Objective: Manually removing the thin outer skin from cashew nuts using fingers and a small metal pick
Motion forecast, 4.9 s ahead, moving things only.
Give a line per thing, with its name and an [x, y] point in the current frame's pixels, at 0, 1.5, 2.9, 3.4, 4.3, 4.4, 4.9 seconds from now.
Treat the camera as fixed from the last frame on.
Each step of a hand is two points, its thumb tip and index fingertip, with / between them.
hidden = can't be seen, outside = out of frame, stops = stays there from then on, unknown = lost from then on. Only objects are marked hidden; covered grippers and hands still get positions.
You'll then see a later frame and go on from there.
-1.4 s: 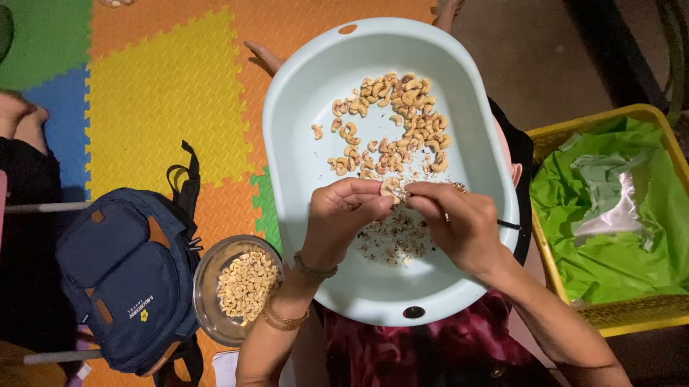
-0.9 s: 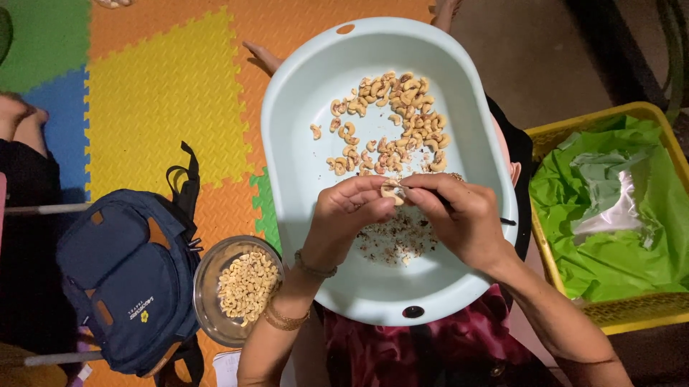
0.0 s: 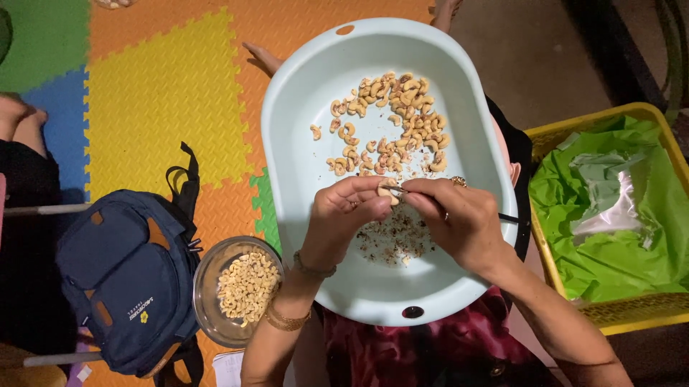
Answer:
metal pick with black handle: [450, 203] [471, 213] [454, 210] [453, 211] [464, 211] [464, 211] [458, 210]
left hand: [386, 204]/[386, 182] [385, 216]/[388, 182] [385, 221]/[386, 192] [386, 216]/[386, 188] [390, 219]/[386, 188] [392, 218]/[390, 187] [386, 217]/[388, 187]
right hand: [413, 193]/[403, 188] [426, 209]/[409, 198] [407, 210]/[389, 203] [409, 209]/[395, 203] [410, 204]/[399, 201] [412, 202]/[399, 199] [418, 209]/[404, 207]

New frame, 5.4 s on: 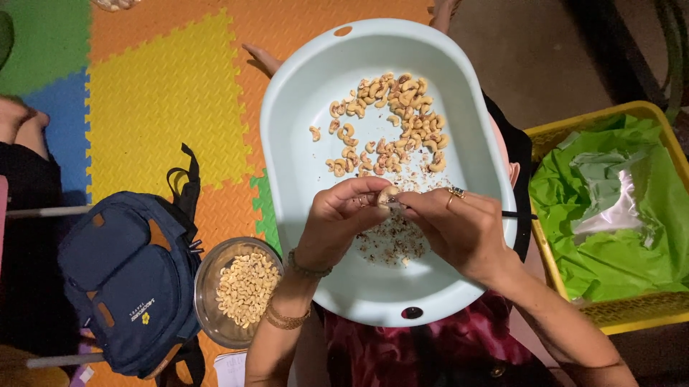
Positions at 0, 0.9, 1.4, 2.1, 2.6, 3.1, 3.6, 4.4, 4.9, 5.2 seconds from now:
right hand: [407, 207]/[399, 203] [414, 202]/[398, 198] [406, 205]/[393, 197] [399, 193]/[394, 187] [422, 192]/[410, 183] [417, 215]/[403, 208] [408, 210]/[397, 206] [415, 215]/[399, 204] [411, 212]/[395, 206] [411, 210]/[400, 209]

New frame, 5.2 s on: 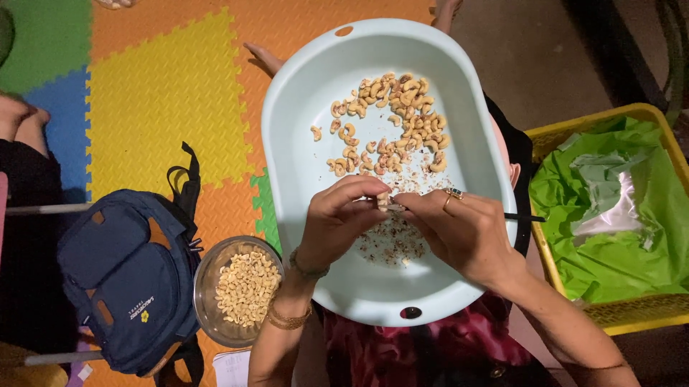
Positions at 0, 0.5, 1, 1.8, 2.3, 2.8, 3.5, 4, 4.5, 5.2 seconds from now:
cashew nut: [382, 199] [382, 197] [380, 198] [377, 197] [372, 195] [381, 186] [382, 184] [385, 186] [385, 191] [379, 186]
metal pick with black handle: [461, 213] [452, 207] [457, 210] [444, 209] [432, 216] [438, 210] [445, 205] stops
left hand: [385, 216]/[385, 190] [381, 218]/[382, 189] [383, 214]/[380, 191] [380, 213]/[377, 188] [377, 210]/[365, 193] [382, 204]/[375, 177] [383, 207]/[377, 178] [387, 209]/[381, 178] [387, 214]/[383, 186] [385, 206]/[377, 177]
right hand: [412, 209]/[401, 208] [413, 206]/[398, 202] [413, 211]/[396, 203] [419, 207]/[404, 201] [402, 216]/[390, 202] [416, 206]/[401, 198] stops

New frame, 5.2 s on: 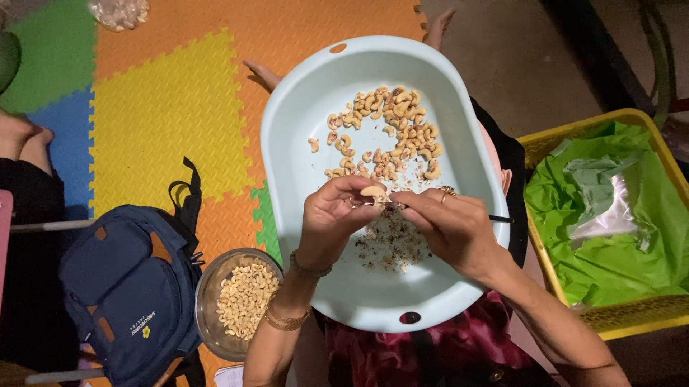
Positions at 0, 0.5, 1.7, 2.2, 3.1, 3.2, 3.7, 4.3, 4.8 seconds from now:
left hand: [380, 212]/[371, 184] [383, 215]/[375, 187] [378, 202]/[374, 187] [377, 200]/[377, 183] [374, 204]/[360, 189] [374, 202]/[358, 187] stops
right hand: [409, 208]/[395, 200] [404, 205]/[396, 197] [394, 196]/[392, 187] [394, 198]/[391, 186] [402, 198]/[390, 188] [396, 200]/[388, 188] [392, 199]/[386, 186] [392, 196]/[387, 186] [388, 192]/[384, 181]

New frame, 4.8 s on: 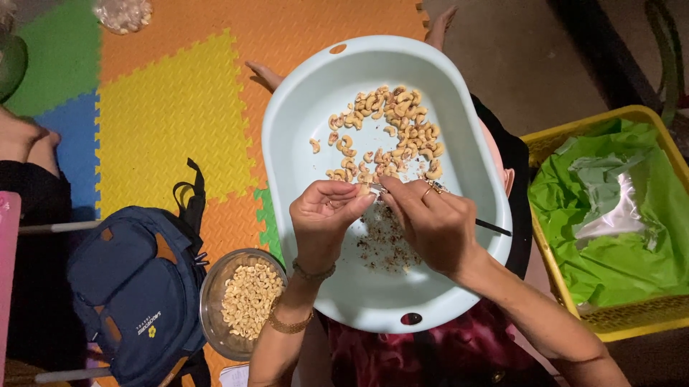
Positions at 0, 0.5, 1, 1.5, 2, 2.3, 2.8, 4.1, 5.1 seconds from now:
cashew nut: [363, 190] [366, 189] [372, 187] [378, 191] stops
metal pick with black handle: [439, 210] [431, 216] [434, 209] [439, 194] [438, 205] [437, 205] [437, 210] stops
left hand: [372, 198]/[353, 189] [367, 197]/[351, 185] [365, 190]/[363, 174] [379, 199]/[376, 177] [373, 197]/[372, 181] [374, 199]/[373, 184] [371, 196]/[365, 180] [369, 193]/[365, 183] [370, 197]/[364, 187]

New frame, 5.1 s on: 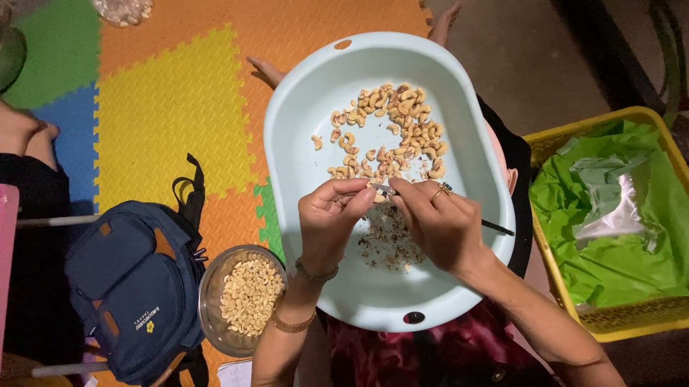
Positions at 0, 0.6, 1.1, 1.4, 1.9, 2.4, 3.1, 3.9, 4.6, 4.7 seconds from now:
cashew nut: [377, 190] [381, 193] [376, 193] [375, 194] [379, 199] [380, 197] [372, 196] [368, 200] [372, 206] [373, 206]
left hand: [373, 194]/[366, 184] [378, 196]/[374, 183] [366, 192]/[371, 180] [368, 191]/[365, 181] [375, 199]/[370, 188] [377, 201]/[369, 189] [377, 199]/[353, 197] [355, 195]/[363, 182] [361, 201]/[360, 193] [363, 201]/[362, 194]

